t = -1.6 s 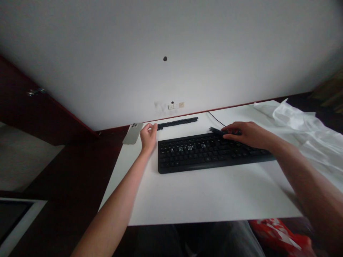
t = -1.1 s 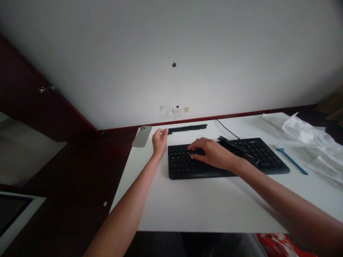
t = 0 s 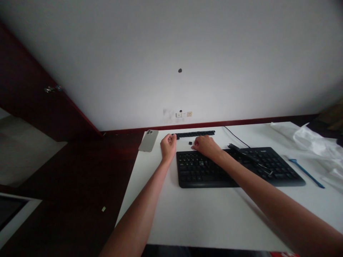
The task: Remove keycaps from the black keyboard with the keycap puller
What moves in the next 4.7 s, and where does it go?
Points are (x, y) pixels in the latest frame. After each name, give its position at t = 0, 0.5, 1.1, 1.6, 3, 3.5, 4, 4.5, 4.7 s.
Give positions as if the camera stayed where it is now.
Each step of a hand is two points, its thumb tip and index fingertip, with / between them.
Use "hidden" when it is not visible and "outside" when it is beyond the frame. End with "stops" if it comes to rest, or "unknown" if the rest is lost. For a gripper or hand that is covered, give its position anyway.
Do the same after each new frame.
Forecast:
black keycap: (190, 143) (182, 140) stops
black keycap: (202, 163) hidden hidden (199, 161) (185, 140) stops
right hand: (194, 146)/(196, 147) (183, 141)/(186, 140) (182, 139)/(185, 139) (199, 164)/(197, 161) (185, 140)/(186, 141) (191, 144)/(191, 144) (198, 152)/(198, 154) (196, 144)/(197, 145) (195, 148)/(198, 148)

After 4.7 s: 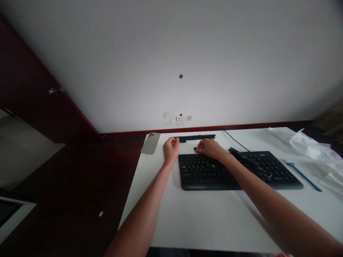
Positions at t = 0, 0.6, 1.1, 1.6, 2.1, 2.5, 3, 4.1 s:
black keycap: (196, 149) (189, 141) stops
black keycap: hidden hidden hidden (205, 152) (199, 147) (193, 144) (191, 142) (190, 141)
right hand: (197, 150)/(199, 151) (189, 143)/(191, 143) (203, 153)/(202, 153) (206, 152)/(204, 154) (200, 149)/(203, 150) (194, 145)/(196, 146) (192, 143)/(193, 143) (196, 143)/(196, 143)

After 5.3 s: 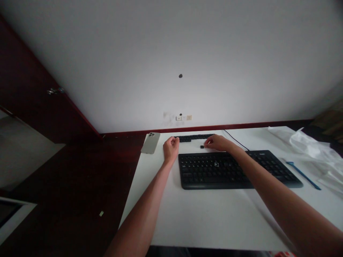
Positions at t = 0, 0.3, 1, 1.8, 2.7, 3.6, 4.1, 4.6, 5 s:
black keycap: (202, 146) (199, 145) (194, 141) stops
black keycap: hidden hidden hidden hidden (216, 157) (207, 144) (203, 145) (205, 147) (201, 140)
right hand: (205, 146)/(205, 147) (200, 147)/(201, 147) (195, 141)/(195, 142) (215, 150)/(215, 152) (217, 159)/(215, 161) (205, 144)/(209, 144) (204, 147)/(203, 146) (206, 147)/(206, 145) (205, 142)/(201, 141)

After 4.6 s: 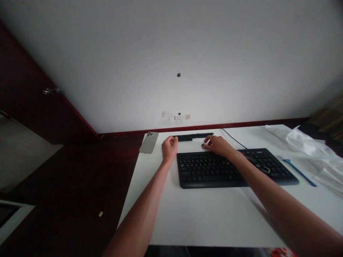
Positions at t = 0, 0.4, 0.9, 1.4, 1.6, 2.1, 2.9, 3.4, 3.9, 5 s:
black keycap puller: (254, 163) (254, 163) (254, 163) (254, 163) (254, 163) (254, 163) (241, 149) (193, 166) stops
black keycap: (203, 146) (199, 139) (199, 142) (196, 140) stops
black keycap: hidden hidden hidden hidden hidden hidden hidden hidden (223, 161) (203, 142)
left hand: (177, 138)/(174, 145) (177, 137)/(175, 145) (177, 138)/(175, 146) (178, 138)/(175, 146) (178, 138)/(175, 146) (178, 138)/(175, 146) (177, 137)/(174, 145) (175, 137)/(172, 145) (177, 137)/(173, 145) (172, 143)/(169, 153)
right hand: (204, 146)/(205, 144) (203, 141)/(199, 140) (202, 144)/(200, 141) (199, 141)/(198, 141) (198, 140)/(197, 141) (197, 140)/(196, 141) (241, 152)/(235, 150) (188, 157)/(185, 152) (223, 164)/(218, 160) (205, 143)/(204, 144)

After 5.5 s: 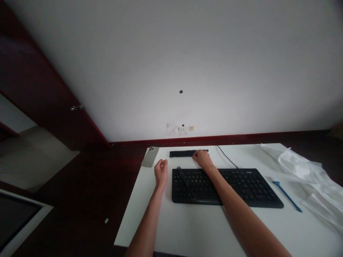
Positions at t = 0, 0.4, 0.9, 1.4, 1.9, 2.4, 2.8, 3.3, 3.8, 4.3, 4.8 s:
black keycap: hidden hidden (213, 178) (203, 161) (202, 161) (198, 158) (196, 159) (197, 162) (200, 162) stops
right hand: (195, 156)/(194, 157) (196, 158)/(196, 159) (213, 181)/(212, 181) (204, 160)/(204, 163) (203, 162)/(203, 162) (198, 159)/(199, 159) (197, 160)/(196, 161) (199, 165)/(198, 163) (201, 163)/(200, 162) (199, 163)/(200, 161) (202, 163)/(203, 163)

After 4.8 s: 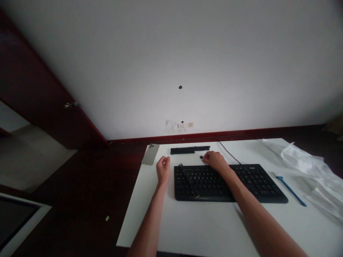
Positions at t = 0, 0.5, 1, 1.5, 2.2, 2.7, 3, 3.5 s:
black keycap: (202, 157) (197, 152) stops
black keycap: hidden hidden hidden (221, 176) (206, 157) (201, 153) (199, 152) (198, 152)
right hand: (204, 159)/(204, 159) (199, 153)/(199, 154) (205, 152)/(204, 152) (222, 176)/(220, 175) (209, 158)/(209, 157) (203, 155)/(204, 154) (201, 153)/(201, 154) (208, 154)/(208, 154)

